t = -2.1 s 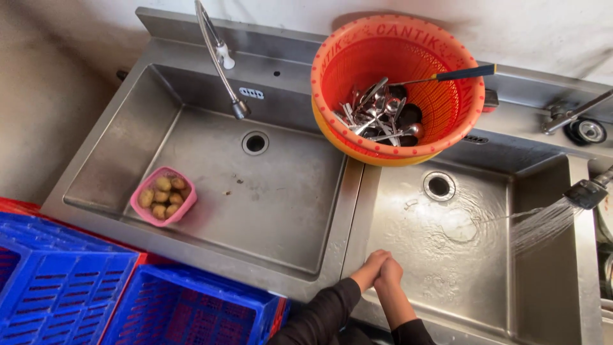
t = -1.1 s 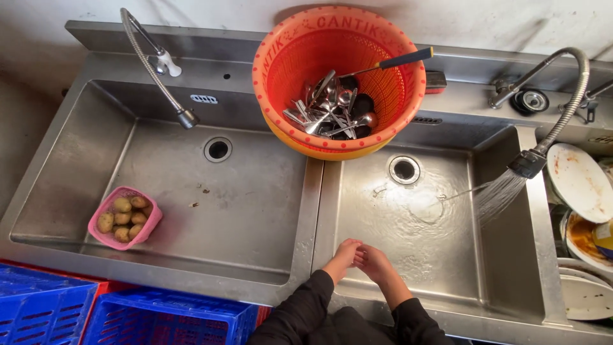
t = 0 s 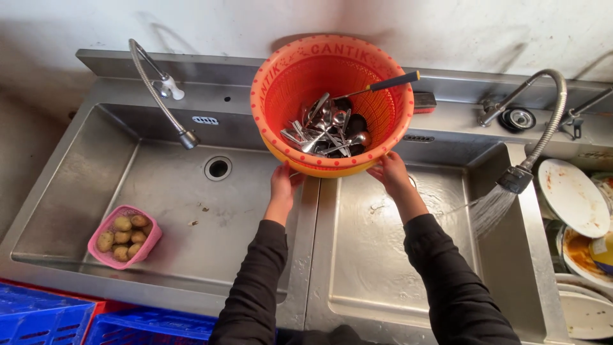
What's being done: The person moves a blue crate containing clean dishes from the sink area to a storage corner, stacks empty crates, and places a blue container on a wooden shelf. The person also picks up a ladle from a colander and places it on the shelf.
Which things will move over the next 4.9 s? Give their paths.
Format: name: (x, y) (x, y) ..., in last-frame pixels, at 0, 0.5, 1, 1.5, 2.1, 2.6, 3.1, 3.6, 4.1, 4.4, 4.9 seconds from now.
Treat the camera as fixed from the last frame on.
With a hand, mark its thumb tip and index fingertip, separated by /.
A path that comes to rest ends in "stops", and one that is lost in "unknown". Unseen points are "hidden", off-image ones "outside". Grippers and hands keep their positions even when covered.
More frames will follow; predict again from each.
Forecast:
flexible faucet with black spray head: (514, 179) (514, 179) (514, 179) (514, 179) (514, 179) (514, 179) (514, 179) (514, 179) (528, 178) (479, 155) (477, 164)
left hand: (285, 162)/(292, 164) (276, 155)/(282, 159) (303, 200)/(306, 201) (330, 251)/(333, 254) (330, 262)/(332, 265) (330, 266)/(329, 271) (334, 266)/(332, 267) (332, 267)/(330, 268) (336, 258)/(332, 258) stops
right hand: (382, 152)/(377, 150) (371, 153)/(371, 146) (374, 203)/(368, 198) (460, 212)/(458, 210) (419, 234)/(410, 227) (337, 270)/(337, 261) (330, 279)/(332, 265) (416, 254)/(411, 248) (545, 188)/(514, 175) (477, 159)/(468, 158) (473, 166)/(468, 164)

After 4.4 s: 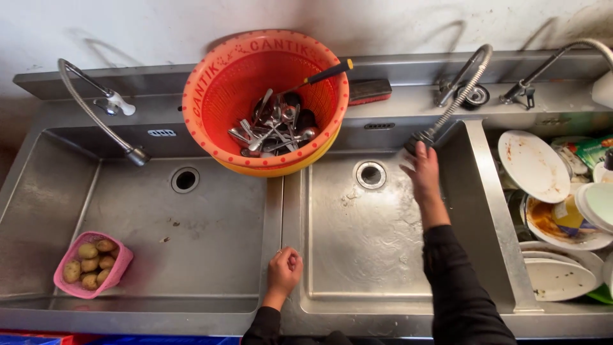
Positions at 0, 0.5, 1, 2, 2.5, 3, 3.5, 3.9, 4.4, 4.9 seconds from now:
left hand: (300, 258)/(297, 260) (299, 259)/(295, 261) (306, 284)/(304, 282) outside (326, 278)/(326, 276) (342, 326)/(339, 323) (333, 279)/(332, 277) (324, 272)/(323, 271) stops
right hand: (423, 146)/(417, 145) (423, 153)/(420, 151) (422, 146)/(420, 150) (407, 143)/(412, 143) (342, 252)/(338, 249) (343, 280)/(343, 275) (339, 292)/(341, 290) (343, 303)/(342, 300) (336, 299)/(338, 297) (345, 298)/(345, 296)

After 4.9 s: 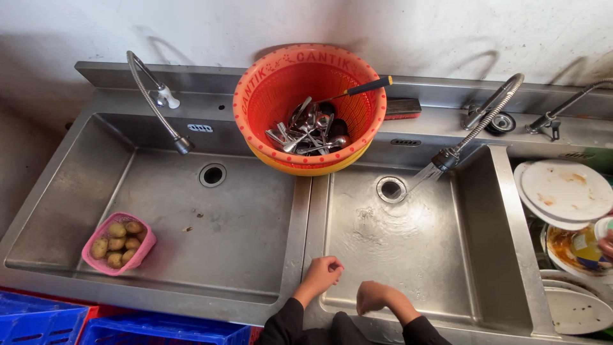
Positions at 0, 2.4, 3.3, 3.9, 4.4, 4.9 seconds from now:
right hand: (360, 300)/(360, 298) (358, 289)/(358, 289) (351, 272)/(358, 245) (357, 265)/(360, 236) (365, 267)/(364, 238) (378, 277)/(382, 251)

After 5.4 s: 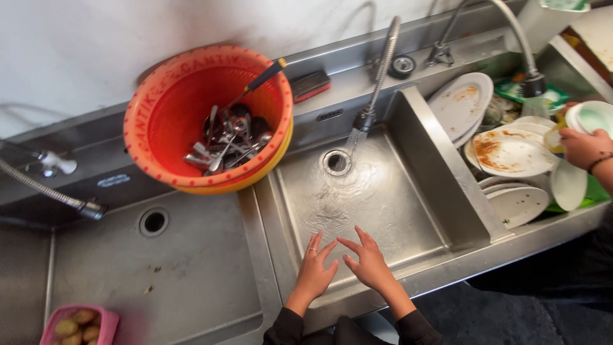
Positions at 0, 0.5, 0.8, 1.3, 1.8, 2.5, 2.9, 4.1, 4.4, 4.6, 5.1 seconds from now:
stacked orange and yellow colanders with cutlery: (209, 120) (209, 120) (209, 120) (209, 120) (219, 117) (283, 237) (280, 232) (265, 210) (239, 180) (223, 157) (212, 119)
steel ladle with dark blue handle: (241, 94) (241, 94) (241, 94) (241, 94) (241, 94) (241, 94) (284, 193) (294, 171) (291, 150) (269, 136) (256, 131)
left hand: (337, 263)/(336, 241) (325, 259)/(322, 237) (339, 251)/(332, 231) (357, 251)/(347, 238) (332, 262)/(320, 251) (224, 315)/(195, 304) (224, 314)/(200, 301) (200, 287)/(181, 276) (178, 247)/(161, 238) (164, 223)/(152, 213) (167, 175)/(155, 167)
right hand: (344, 259)/(338, 238) (333, 251)/(324, 234) (345, 241)/(334, 228) (301, 148)/(296, 137) (268, 136)/(280, 107) (357, 208)/(345, 157) (318, 175)/(298, 160) (358, 191)/(352, 175) (346, 186)/(346, 181) (321, 176)/(320, 169) (302, 168)/(303, 159)

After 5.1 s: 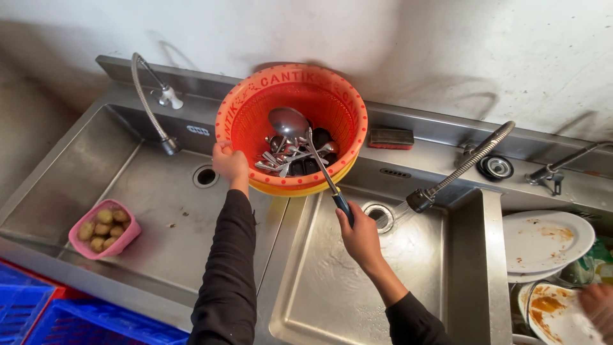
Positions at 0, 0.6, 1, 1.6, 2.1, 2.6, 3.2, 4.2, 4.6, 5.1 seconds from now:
stacked orange and yellow colanders with cutlery: (292, 129) (286, 142) stops
steel ladle with dark blue handle: (317, 159) (319, 158) (272, 206) outside outside outside hidden hidden hidden hidden
left hand: (235, 154)/(230, 144) (251, 155)/(241, 143) (276, 239)/(277, 226) outside outside outside unknown
right hand: (337, 211)/(343, 204) (337, 212)/(343, 209) (323, 272)/(316, 278) outside outside outside outside unknown

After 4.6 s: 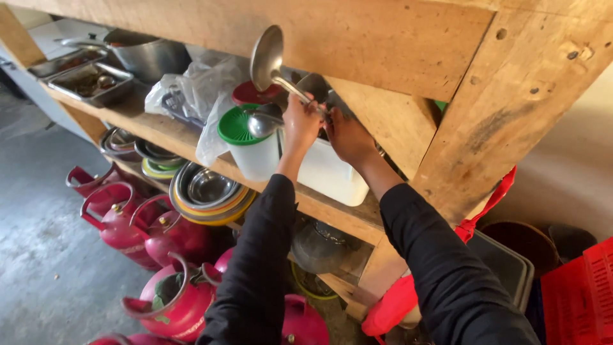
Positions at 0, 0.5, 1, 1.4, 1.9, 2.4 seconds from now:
steel ladle with dark blue handle: (290, 86) (282, 110) (286, 111) (288, 107) (285, 125) hidden
left hand: (315, 104)/(310, 99) (308, 115)/(307, 123) (282, 107)/(283, 113) (287, 111)/(275, 113) (372, 292)/(374, 276) outside
right hand: (328, 127)/(335, 115) (324, 130)/(335, 129) (327, 132)/(337, 133) (337, 146)/(335, 131) (388, 328)/(392, 289) outside

